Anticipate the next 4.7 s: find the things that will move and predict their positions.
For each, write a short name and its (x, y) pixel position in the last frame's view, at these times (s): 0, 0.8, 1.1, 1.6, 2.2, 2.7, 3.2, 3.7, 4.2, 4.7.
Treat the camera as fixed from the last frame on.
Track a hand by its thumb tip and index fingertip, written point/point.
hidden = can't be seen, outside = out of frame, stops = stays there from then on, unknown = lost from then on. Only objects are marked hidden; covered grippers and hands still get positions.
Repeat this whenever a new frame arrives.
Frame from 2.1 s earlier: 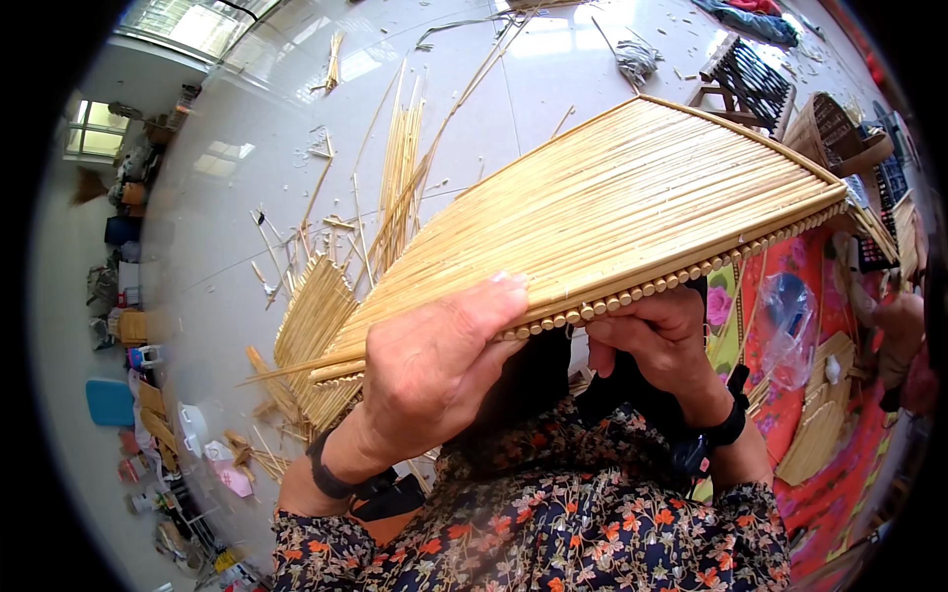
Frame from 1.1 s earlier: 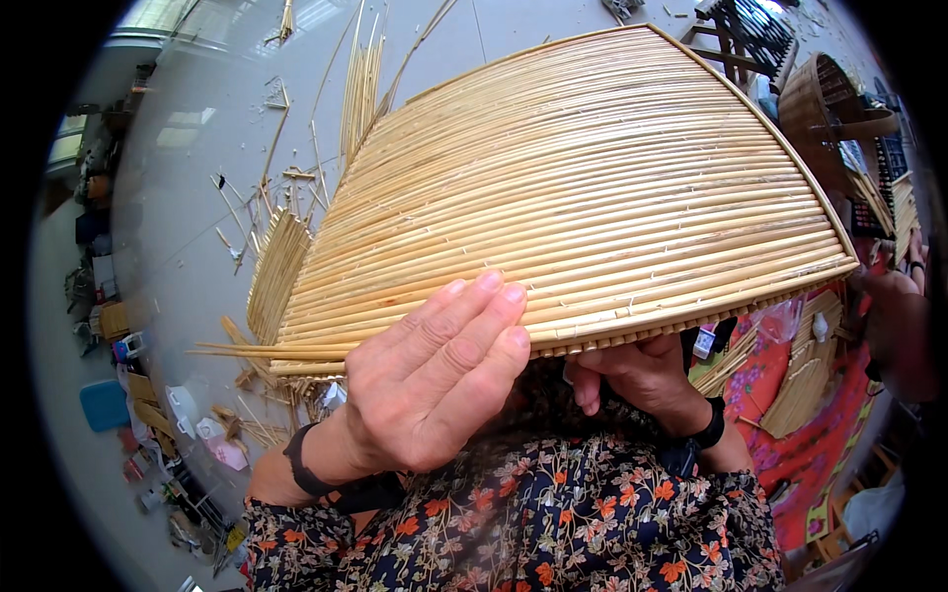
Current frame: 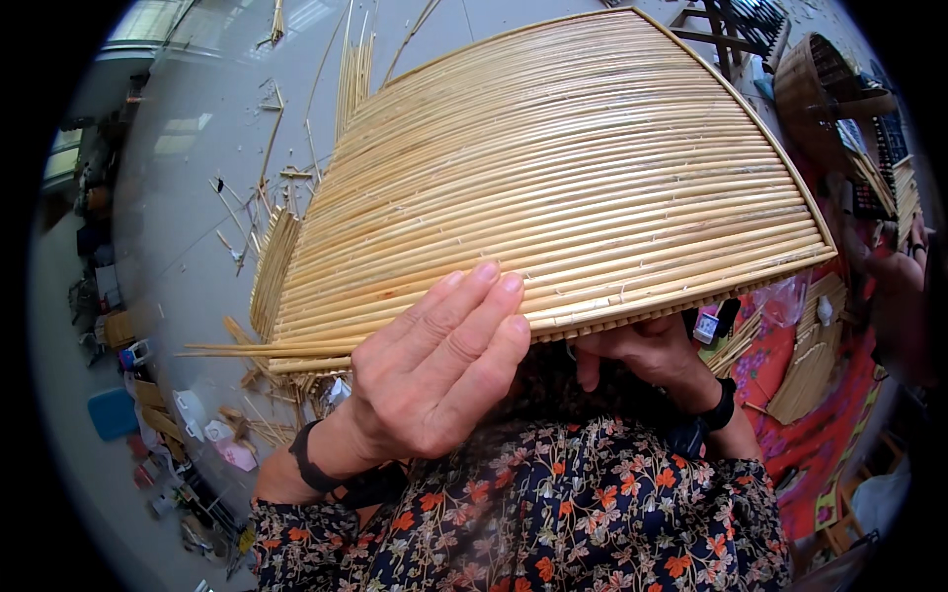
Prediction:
woven straw panel: (541, 178) (567, 179) (622, 99) (606, 52) (613, 71) (586, 122) (564, 48) (517, 12) (526, 23) (579, 85)
needle with white thread: hidden hidden (545, 245) (491, 216) (508, 218) (563, 273) (568, 265) (416, 218) (435, 230) (501, 264)
left hand: (508, 331)/(515, 314) (477, 309)/(498, 285) (438, 267)/(428, 200) (411, 241)/(393, 180) (430, 255)/(415, 190) (476, 292)/(477, 246) (397, 235)/(379, 176) (343, 266)/(311, 209) (359, 287)/(322, 234) (423, 319)/(394, 268)
right hand: (577, 330)/(562, 316) (576, 327)/(561, 320) (584, 284)/(557, 275) (534, 248)/(500, 238) (555, 245)/(520, 237) (586, 286)/(559, 286) (592, 298)/(576, 290) (474, 255)/(454, 233) (488, 270)/(470, 249) (537, 300)/(510, 285)

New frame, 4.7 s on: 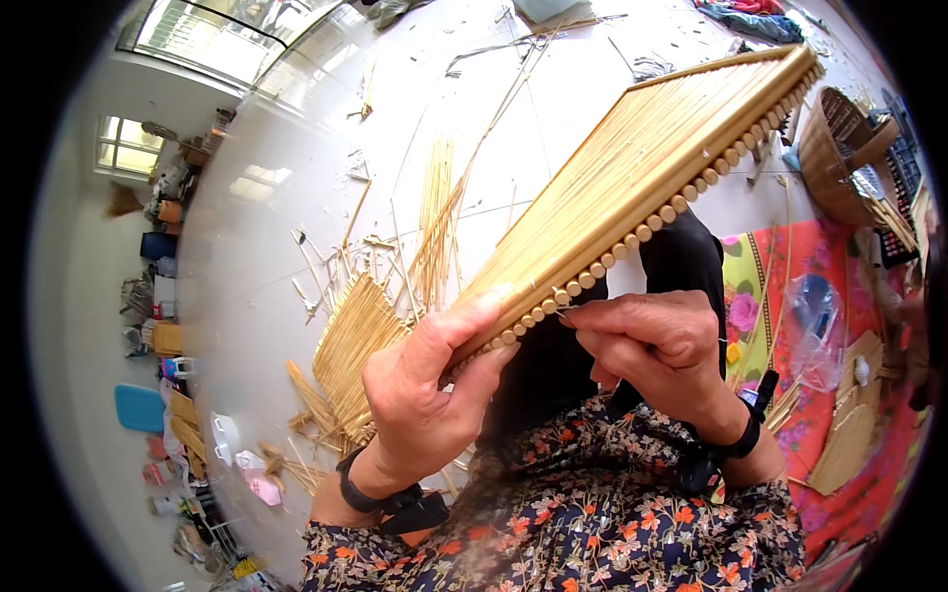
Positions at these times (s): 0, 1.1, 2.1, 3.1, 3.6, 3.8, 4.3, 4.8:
woven straw panel: (615, 185) (593, 280) (564, 273) (572, 267) (570, 266) (573, 266) (575, 262) (599, 251)
left hand: (503, 346)/(490, 301) (578, 383)/(589, 363) (521, 377)/(526, 336) (528, 385)/(537, 352) (526, 372)/(533, 352) (537, 371)/(537, 347) (538, 357)/(551, 333) (523, 346)/(552, 317)
right hand: (587, 337)/(568, 322) (658, 394)/(659, 373) (636, 387)/(612, 352) (631, 385)/(604, 352) (630, 386)/(599, 350) (629, 383)/(602, 346) (627, 378)/(605, 340) (653, 406)/(671, 378)

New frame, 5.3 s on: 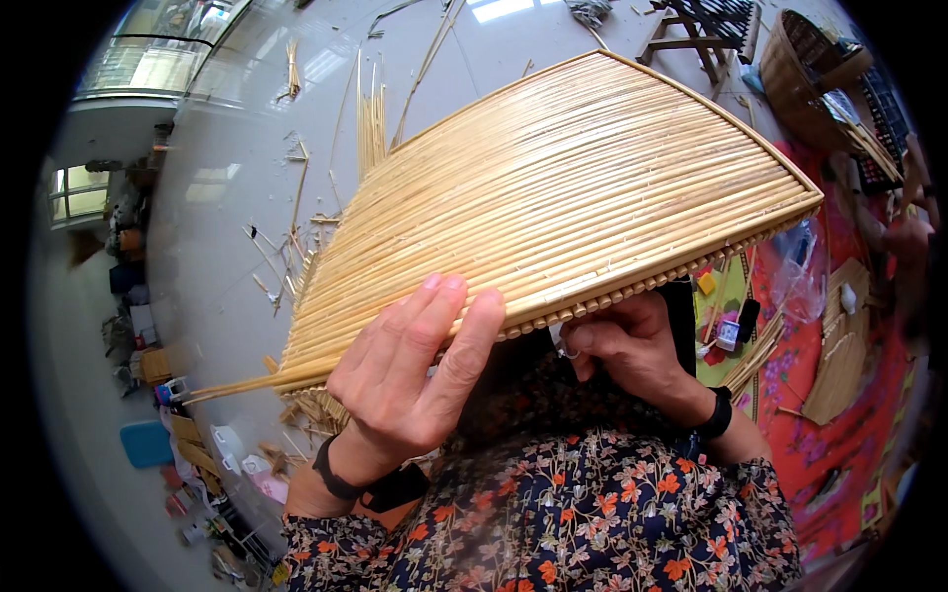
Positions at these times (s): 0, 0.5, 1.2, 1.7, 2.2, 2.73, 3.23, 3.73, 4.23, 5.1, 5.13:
woven straw panel: (541, 200) (513, 57) (504, 77) (524, 71) (543, 135) (539, 163) (528, 195) (517, 207) (507, 218) (498, 230) (497, 230)
needle with white thread: (566, 349) (548, 275) (430, 213) (438, 213) (513, 270) (553, 298) (575, 344) hidden hidden hidden hidden
left hand: (458, 324)/(483, 292) (361, 252)/(327, 199) (369, 251)/(335, 201) (377, 256)/(344, 207) (415, 295)/(402, 243) (439, 306)/(442, 265) (456, 337)/(473, 306) (456, 352)/(472, 330) (467, 363)/(484, 336) (474, 385)/(492, 354) (474, 384)/(492, 354)
right hand: (566, 330)/(556, 328) (558, 301)/(567, 304) (466, 237)/(457, 221) (476, 239)/(463, 220) (535, 278)/(523, 292) (571, 305)/(555, 310) (588, 346)/(571, 354) (577, 365)/(560, 355) (575, 363)/(558, 353) (579, 381)/(558, 369) (578, 381)/(556, 369)

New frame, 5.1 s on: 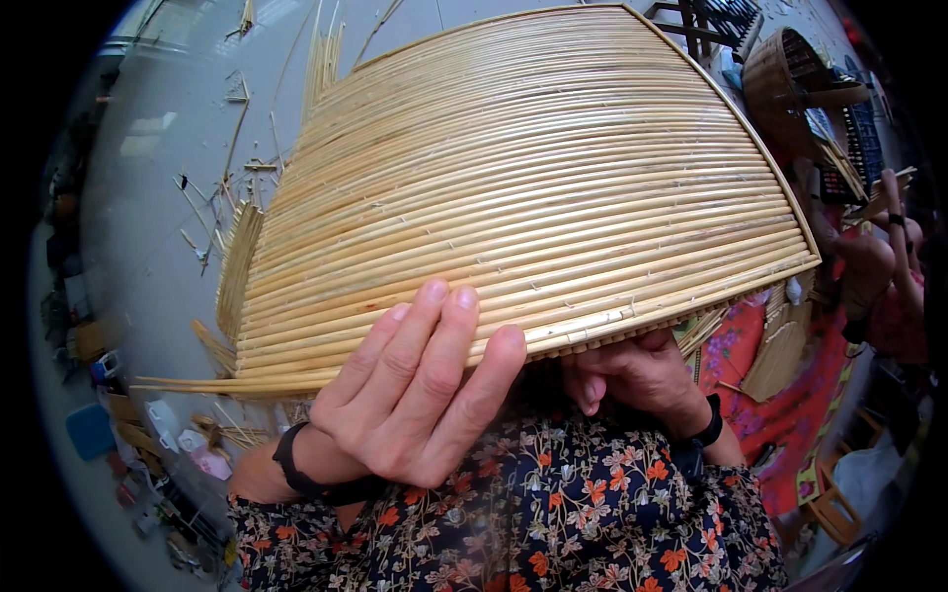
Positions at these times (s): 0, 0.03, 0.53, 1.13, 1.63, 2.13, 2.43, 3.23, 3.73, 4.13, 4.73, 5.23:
woven straw panel: (511, 181) (511, 180) (507, 181) (507, 180) (484, 182) (465, 188) (476, 192) (485, 174) (504, 181) (517, 180) (477, 188) (476, 193)
needle with white thread: hidden hidden (551, 323) (539, 297) (532, 306) hidden hidden hidden (483, 114) (522, 208) (550, 284) (478, 176)
left hand: (472, 359)/(497, 325) (473, 359)/(497, 324) (474, 356)/(500, 320) (479, 341)/(505, 306) (476, 332)/(504, 303) (449, 320)/(472, 294) (461, 318)/(480, 285) (460, 305)/(476, 281) (483, 318)/(506, 288) (487, 328)/(523, 297) (470, 316)/(494, 297) (479, 320)/(501, 300)
right hand: (580, 352)/(555, 339) (579, 353)/(554, 340) (604, 329)/(562, 333) (631, 319)/(564, 307) (551, 314)/(550, 291) (501, 294)/(537, 275) (506, 282)/(539, 266) (519, 287)/(535, 267) (366, 12)/(400, 70) (794, 34)/(752, 19) (565, 282)/(558, 266) (492, 176)/(500, 153)

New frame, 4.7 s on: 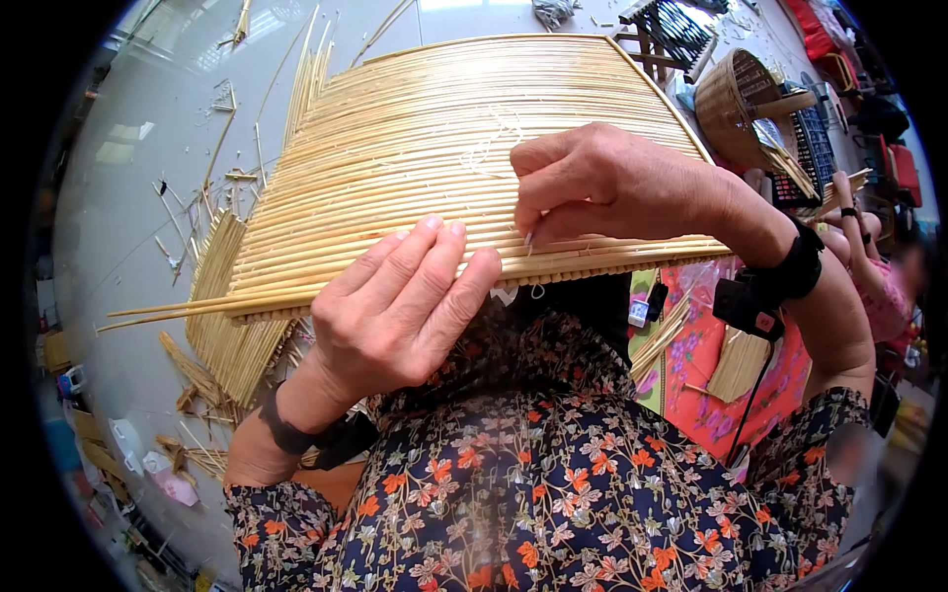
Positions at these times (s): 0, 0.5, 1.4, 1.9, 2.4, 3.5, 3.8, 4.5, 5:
woven straw panel: (471, 163) (470, 167) (451, 165) (449, 167) (449, 166) (444, 169) (445, 168) (440, 166) (438, 172)
needle with white thread: (529, 241) (473, 152) (543, 273) (543, 264) (541, 267) (536, 259) (546, 253) (552, 264) (539, 217)
right hand: (542, 239)/(535, 227) (484, 151)/(491, 135) (585, 273)/(582, 259) (589, 258)/(575, 249) (590, 257)/(576, 253) (585, 255)/(576, 248) (607, 247)/(594, 241) (592, 295)/(582, 269) (592, 299)/(595, 277)

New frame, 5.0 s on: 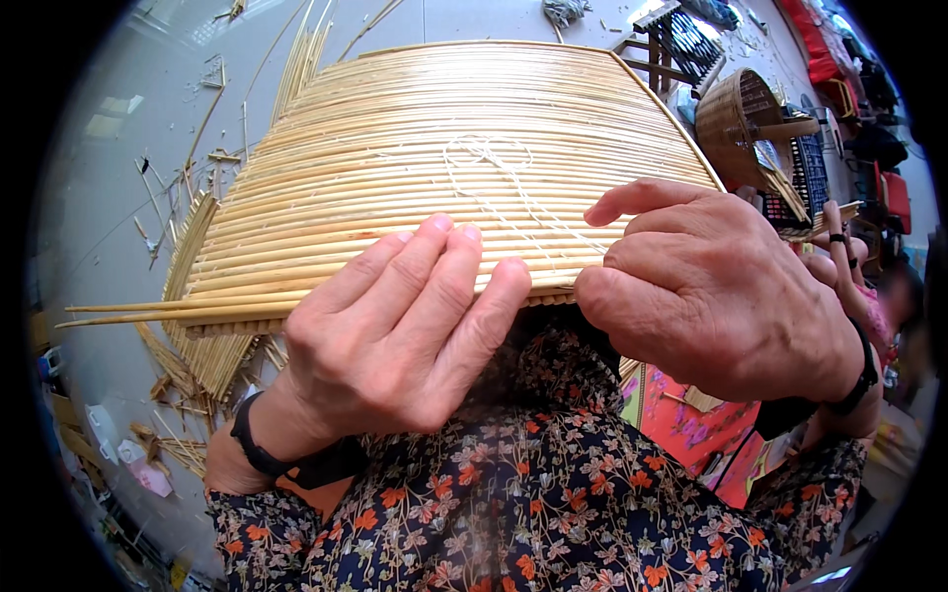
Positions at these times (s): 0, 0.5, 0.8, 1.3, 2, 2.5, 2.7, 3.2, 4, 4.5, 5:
woven straw panel: (452, 175) (449, 170) (450, 165) (451, 153) (492, 126) (532, 128) (538, 120) (529, 108) (540, 81) (517, 102) (517, 98)
needle with white thread: (563, 237) (539, 213) (523, 191) hidden hidden (553, 207) (555, 198) (542, 179) (488, 168) (457, 123) (618, 201)
left hand: (471, 295)/(500, 257) (473, 281)/(498, 246) (466, 277)/(497, 237) (479, 251)/(497, 213) (461, 235)/(478, 198) (465, 225)/(492, 186) (464, 220)/(499, 174) (471, 205)/(499, 157) (445, 180)/(472, 121) (445, 190)/(475, 132) (430, 206)/(457, 143)
right hand: (611, 327)/(620, 307) (594, 294)/(606, 279) (588, 280)/(607, 271) (568, 240)/(578, 230) (535, 242)/(487, 182) (540, 245)/(528, 208) (521, 229)/(522, 195) (500, 207)/(502, 186) (496, 229)/(497, 219) (473, 209)/(478, 204) (699, 236)/(688, 226)

